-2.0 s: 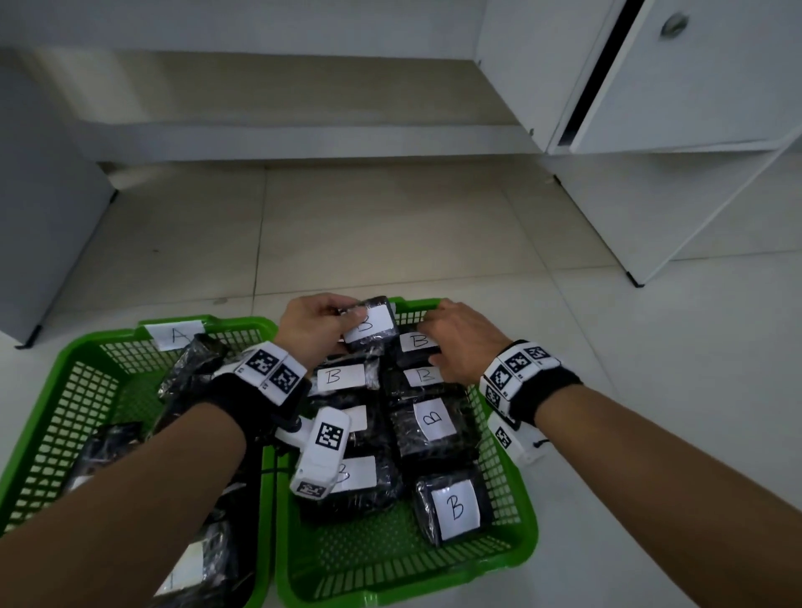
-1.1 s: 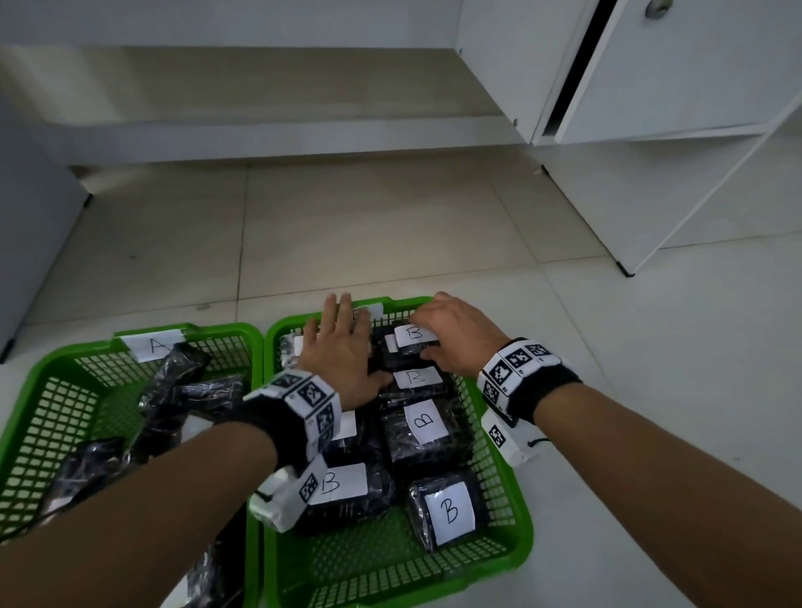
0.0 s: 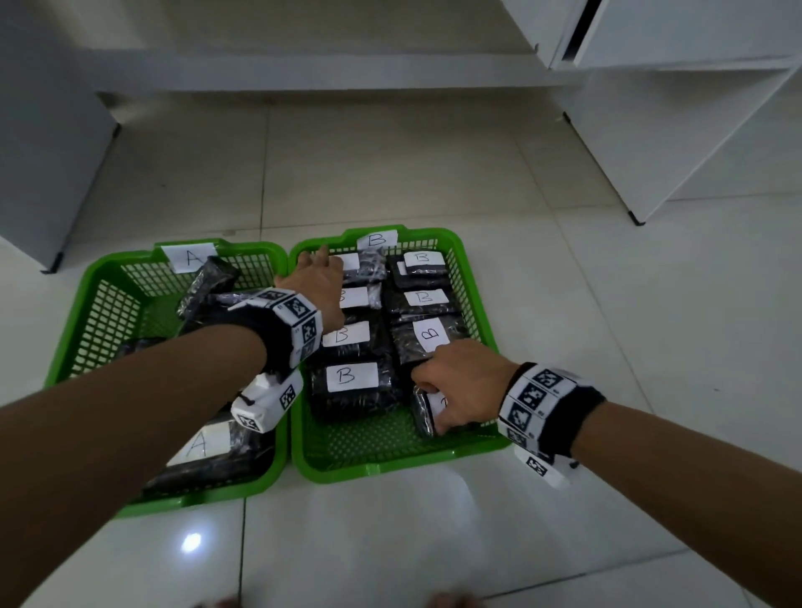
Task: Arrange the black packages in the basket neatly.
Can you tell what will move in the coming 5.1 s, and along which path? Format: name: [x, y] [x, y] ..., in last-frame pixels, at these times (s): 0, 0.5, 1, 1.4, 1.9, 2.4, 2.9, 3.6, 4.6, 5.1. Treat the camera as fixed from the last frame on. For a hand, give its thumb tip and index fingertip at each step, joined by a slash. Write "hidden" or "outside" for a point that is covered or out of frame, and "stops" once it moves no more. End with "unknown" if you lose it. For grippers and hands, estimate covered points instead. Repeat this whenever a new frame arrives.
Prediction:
small black package labeled A: [208, 285] [208, 285] [206, 281] [205, 278] [220, 281] [196, 280] [96, 227] [102, 245] [100, 223] [124, 229]
black package labeled A: hidden hidden [217, 331] [198, 324] [187, 310] [198, 297] [124, 273] [116, 303] stops
left hand: [333, 319]/[335, 262] [311, 316]/[329, 250] [196, 267]/[185, 260] [175, 285]/[181, 276] [206, 299]/[205, 277] [175, 289]/[181, 286] [122, 264]/[123, 256] [90, 289]/[87, 257] [105, 253]/[86, 243] [144, 251]/[164, 255]
right hand: [438, 434]/[441, 393] [416, 388]/[434, 374] [267, 287]/[284, 286] [206, 364]/[227, 312] [187, 337]/[206, 295] [192, 319]/[234, 282] [148, 311]/[173, 256] [154, 320]/[169, 298] [216, 297]/[211, 246] [202, 295]/[203, 237]

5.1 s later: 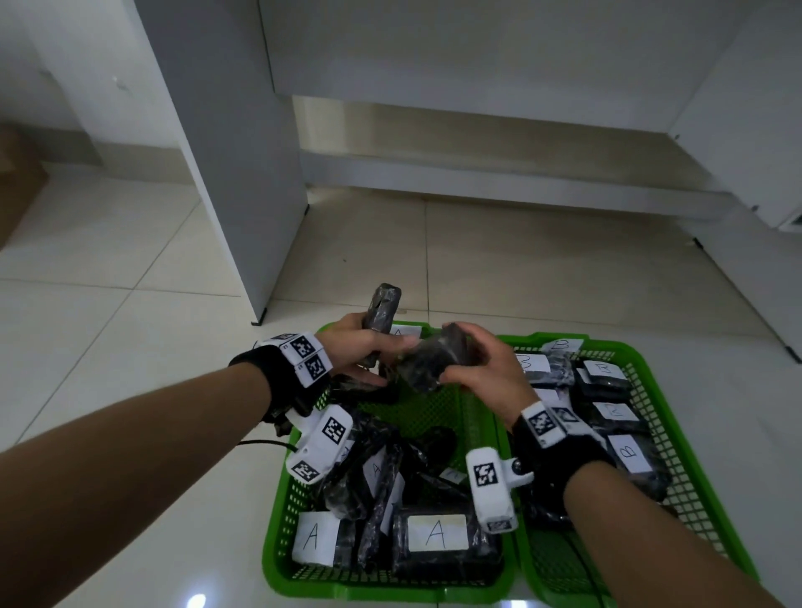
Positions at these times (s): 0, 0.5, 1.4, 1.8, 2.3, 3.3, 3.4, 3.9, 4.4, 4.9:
small black package labeled A: [381, 311] [362, 310] [386, 325] [372, 331] [404, 345] [419, 378] stops
small black package labeled A: [435, 357] [425, 361] [438, 365] [417, 375] [418, 385] [453, 383] [447, 382] [448, 385] [449, 387] hidden
small black package with blue A: hidden hidden hidden hidden hidden [435, 443] [435, 443] [435, 443] [429, 439] [449, 369]
left hand: [417, 338]/[409, 339] [402, 342]/[397, 342] [386, 365]/[380, 338] [376, 371]/[359, 349] [378, 348]/[385, 330] [411, 398]/[423, 356] [408, 397]/[422, 355] [409, 398]/[425, 357] [402, 416]/[403, 425] [439, 393]/[440, 387]
right hand: [439, 380]/[444, 327] [425, 387]/[429, 344] [423, 382]/[445, 365] [394, 377]/[435, 367] [430, 326]/[415, 341] [447, 399]/[463, 393] [442, 396]/[453, 391] [453, 390]/[449, 389] [440, 467]/[413, 437] [456, 378]/[446, 351]

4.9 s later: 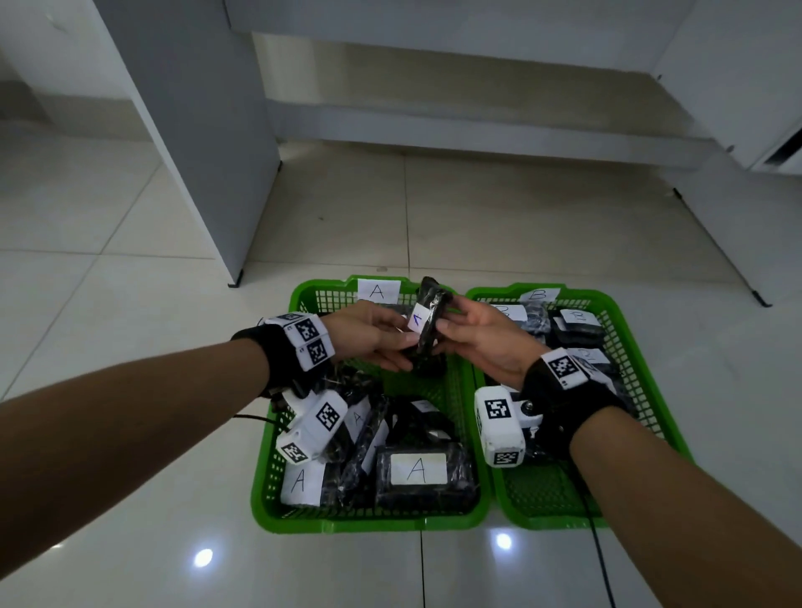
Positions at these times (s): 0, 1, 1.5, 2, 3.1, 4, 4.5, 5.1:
small black package with blue A: [426, 318] [429, 336] [429, 327] [428, 326] [433, 322] stops
long black package with wrinkled A label: [365, 451] [365, 451] [365, 451] [365, 451] [365, 451] [387, 364] [387, 337] [361, 365]
thick black package with blue A: [351, 422] [351, 422] [351, 422] [351, 422] [332, 440] [330, 418] [317, 415] [296, 351]
left hand: [417, 343]/[418, 338] [391, 330]/[411, 321] [390, 339]/[402, 327] [396, 346]/[402, 325] [345, 449]/[328, 423] [338, 405]/[337, 352] [316, 407]/[320, 367] [287, 339]/[292, 314]
right hand: [434, 328]/[424, 302] [437, 334]/[441, 325] [419, 353]/[441, 340] [429, 356]/[441, 351] [368, 405]/[369, 394] [414, 382]/[419, 352] [408, 367]/[415, 349] [391, 370]/[388, 352]

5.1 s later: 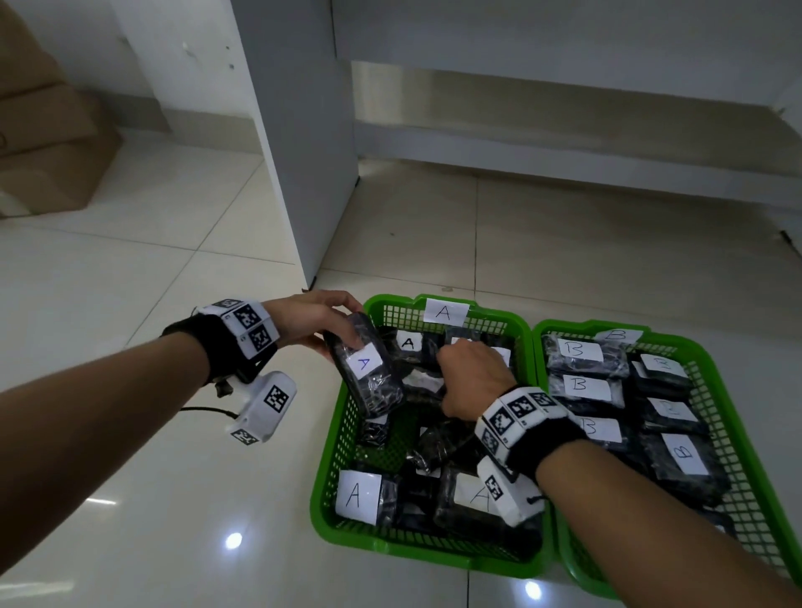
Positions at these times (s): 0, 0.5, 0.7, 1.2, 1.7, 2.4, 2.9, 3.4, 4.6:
long black package with wrinkled A label: [422, 385] [429, 387] [432, 388] [440, 391] hidden hidden hidden hidden [406, 385]
thick black package with blue A: [366, 364] [412, 372] [419, 353] [457, 347] [445, 389] [460, 397] [470, 385] [458, 389] [483, 335]
slim black package labeled A: [375, 426] [375, 426] [375, 426] [375, 426] [381, 420] [382, 421] [403, 377] [407, 372] hidden
left hand: [362, 351]/[365, 327] [409, 354]/[407, 331] [418, 330]/[399, 316] [398, 335]/[407, 342] [404, 417]/[409, 386] [375, 404]/[391, 401] [387, 364]/[402, 361] [397, 362]/[410, 361] [387, 369]/[396, 369]
right hand: [454, 394]/[452, 376] [454, 406]/[461, 385] [454, 406]/[460, 388] [463, 399]/[470, 364] [469, 422]/[475, 371] [485, 434]/[474, 379] [488, 427]/[482, 372] [477, 424]/[476, 371] [480, 382]/[497, 328]

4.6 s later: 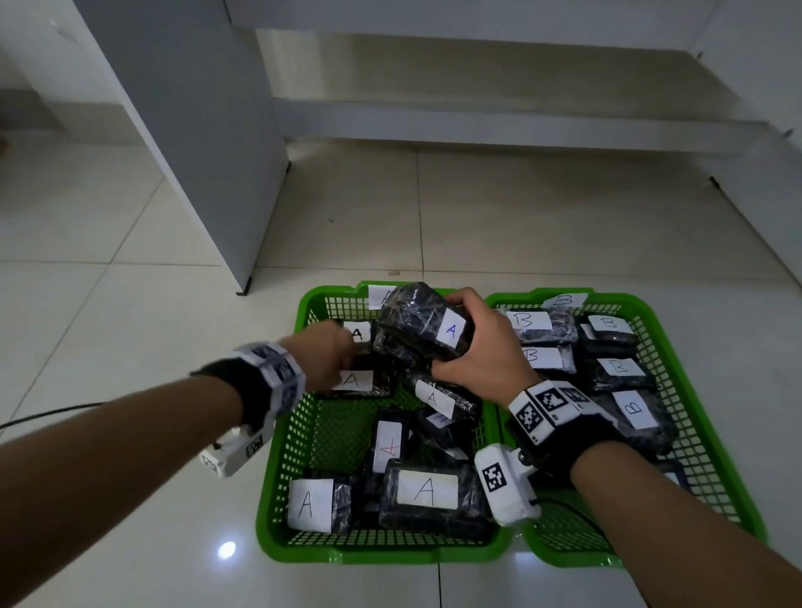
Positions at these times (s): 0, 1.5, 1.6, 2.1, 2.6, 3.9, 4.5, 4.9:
thick black package with blue A: [426, 321] [411, 345] [410, 344] [404, 349] [380, 331] [356, 313] [356, 372] [344, 406]
left hand: [333, 368]/[344, 366] [344, 390]/[338, 350] [345, 384]/[340, 346] [353, 400]/[339, 345] [341, 353]/[353, 291] [331, 340]/[334, 289] [322, 407]/[330, 356] [311, 438]/[330, 380]
right hand: [427, 370]/[440, 311] [417, 390]/[431, 338] [413, 388]/[429, 338] [413, 390]/[426, 336] [397, 362]/[398, 323] [386, 336]/[384, 297] [409, 409]/[416, 393] [405, 445]/[411, 421]

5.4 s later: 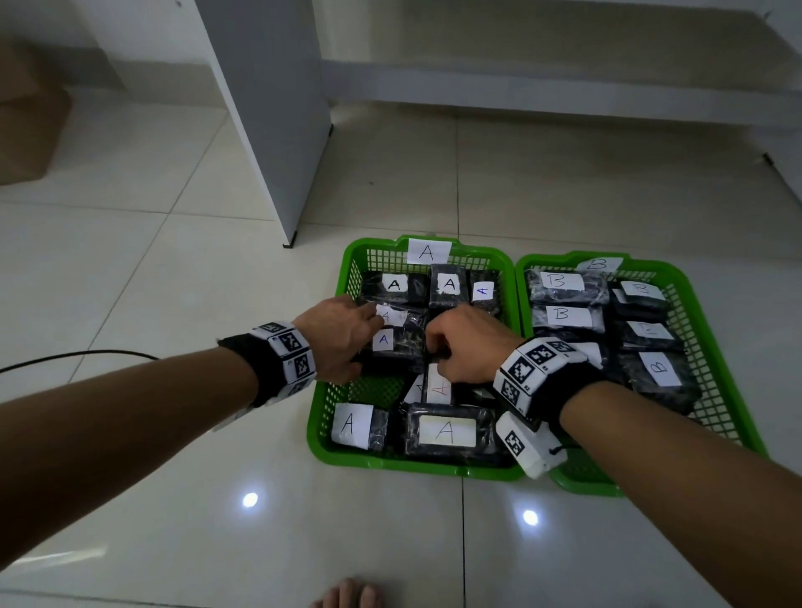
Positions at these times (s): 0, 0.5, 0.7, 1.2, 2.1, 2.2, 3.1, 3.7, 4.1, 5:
flat black A package with white print: [463, 349] [463, 349] [463, 349] [463, 349] [463, 349] [463, 349] [463, 349] [463, 349] [466, 345] [452, 302]
long black package labeled A: [415, 390] [415, 390] [415, 393] [427, 384] [457, 302] [454, 291] [396, 273] [402, 276] [409, 277] hidden
black package with red A: [440, 385] [439, 389] [440, 393] [464, 388] [482, 383] stops
left hand: [366, 367]/[371, 330] [366, 370]/[373, 329] [367, 372]/[372, 329] [368, 373]/[368, 331] [392, 370]/[391, 303] [399, 369]/[387, 309] [382, 292]/[382, 258] [377, 291]/[404, 280] [393, 290]/[409, 275] [416, 309]/[435, 257]
right hand: [443, 366]/[440, 358] [414, 380]/[440, 356] [408, 384]/[437, 378] [428, 379]/[429, 350] [484, 293]/[482, 284] [483, 293]/[483, 282] [411, 277]/[420, 263] [423, 293]/[429, 266] [461, 311]/[464, 313] [449, 283]/[444, 274]

